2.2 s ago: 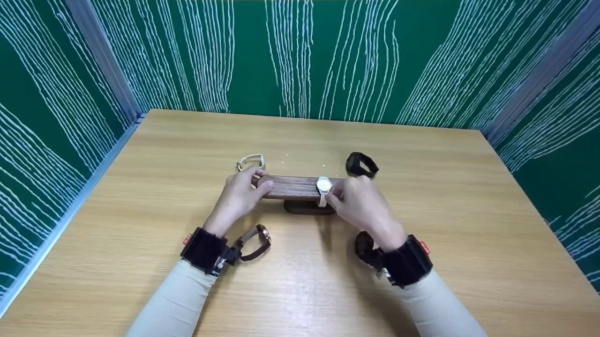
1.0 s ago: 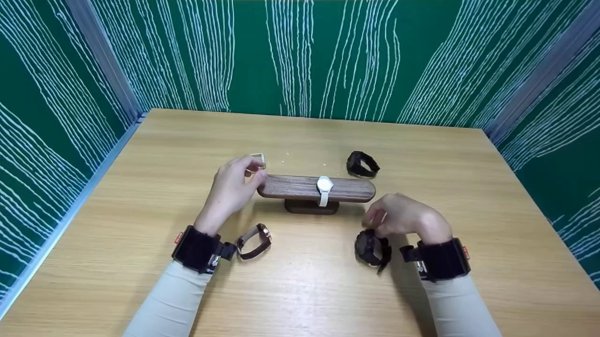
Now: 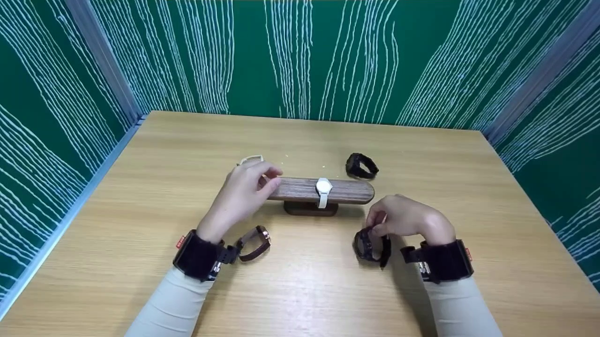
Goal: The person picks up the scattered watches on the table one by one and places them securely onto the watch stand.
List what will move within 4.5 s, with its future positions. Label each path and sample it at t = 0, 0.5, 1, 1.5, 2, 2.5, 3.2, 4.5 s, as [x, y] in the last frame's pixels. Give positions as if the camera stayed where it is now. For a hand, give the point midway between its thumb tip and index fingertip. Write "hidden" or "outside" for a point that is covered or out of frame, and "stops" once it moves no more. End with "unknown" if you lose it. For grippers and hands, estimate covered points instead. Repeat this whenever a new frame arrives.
chunky black sports watch: [371, 246] [362, 238] [341, 221] [328, 213] [324, 208] [321, 200] stops
left hand: [293, 175] [308, 190] [326, 209] [328, 213] [325, 210] [325, 202] [325, 196] [320, 201]
right hand: [383, 230] [379, 226] [365, 212] [356, 207] [354, 203] [354, 198] [346, 200] [344, 202]

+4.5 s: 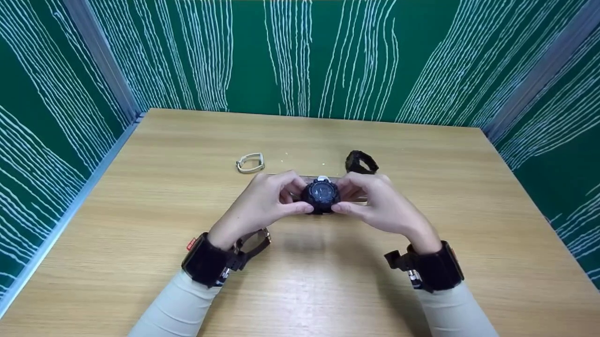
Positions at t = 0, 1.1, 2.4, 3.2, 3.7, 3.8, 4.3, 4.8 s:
chunky black sports watch: [322, 196] [321, 198] [317, 198] [283, 166] [262, 159] [260, 160] [254, 164] [255, 168]
left hand: [321, 199] [320, 202] [315, 203] [282, 173] [266, 167] [264, 167] [260, 172] [261, 177]
right hand: [345, 200] [345, 200] [345, 195] [377, 173] [372, 178] [372, 178] [368, 182] [367, 183]

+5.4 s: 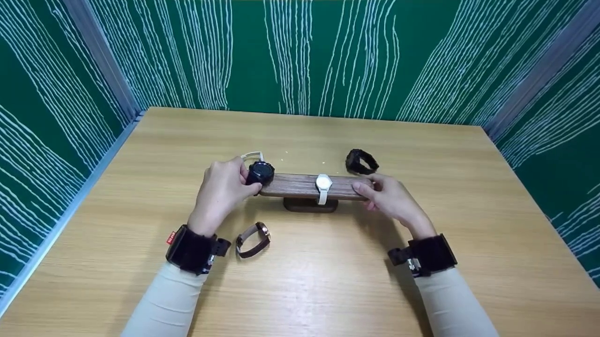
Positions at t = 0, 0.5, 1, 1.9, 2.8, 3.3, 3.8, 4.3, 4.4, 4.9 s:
chunky black sports watch: [260, 174] [264, 177] [268, 179] [273, 180] [279, 181] [284, 182] [289, 182] [294, 183] stops
left hand: [265, 182] [270, 187] [277, 190] [284, 190] [290, 190] [295, 195] [300, 193] [304, 195] stops

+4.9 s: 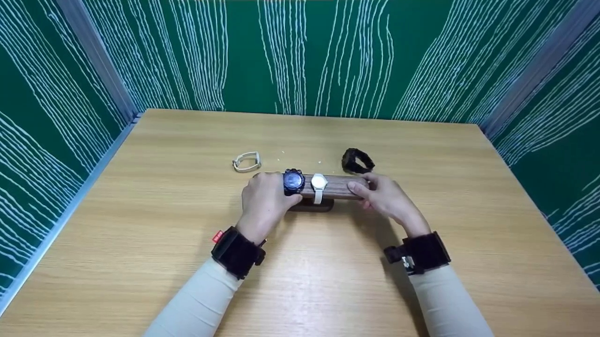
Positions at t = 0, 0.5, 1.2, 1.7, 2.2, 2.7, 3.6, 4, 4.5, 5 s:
left hand: [304, 194] [307, 193] [309, 195] [310, 196] [308, 199] [286, 196] [263, 224] [263, 227] [265, 223] [282, 218]
right hand: [364, 181] [362, 183] [363, 180] [363, 181] [362, 182] [365, 177] [352, 183] [346, 188] [344, 189] [341, 190]

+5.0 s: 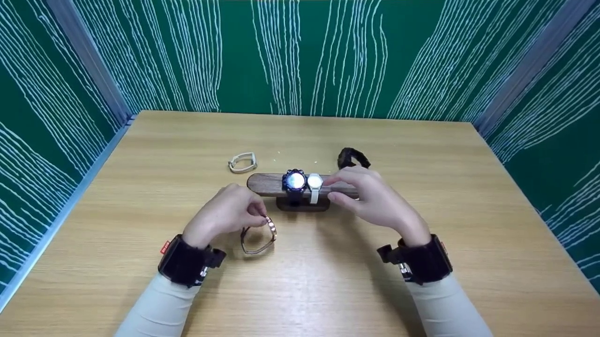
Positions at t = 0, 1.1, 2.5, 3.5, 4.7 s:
rose-gold watch with brown strap: [258, 235] [300, 201] [308, 203] [308, 202] [308, 208]
left hand: [278, 219] [305, 191] [308, 208] [311, 203] [312, 205]
right hand: [337, 190] [320, 207] [329, 206] [329, 207] [329, 214]

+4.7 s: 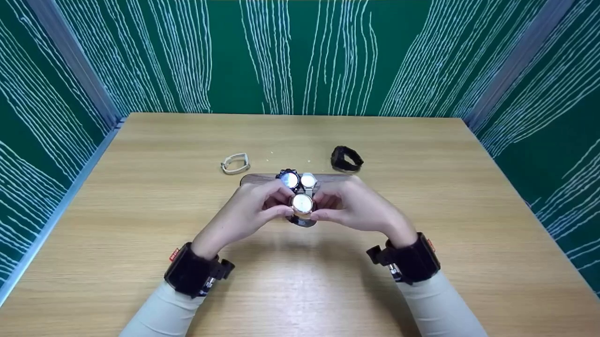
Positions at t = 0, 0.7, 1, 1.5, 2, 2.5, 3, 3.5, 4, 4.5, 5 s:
rose-gold watch with brown strap: [302, 208] [326, 176] [337, 165] [349, 157] [360, 159] [360, 170] [356, 177] [354, 181] [351, 182] stops
left hand: [306, 205] [269, 169] [262, 169] [266, 176] [267, 180] stops
right hand: [323, 213] [348, 181] [358, 169] [369, 160] [379, 162] [375, 172] [371, 181] [370, 188] [368, 190] stops

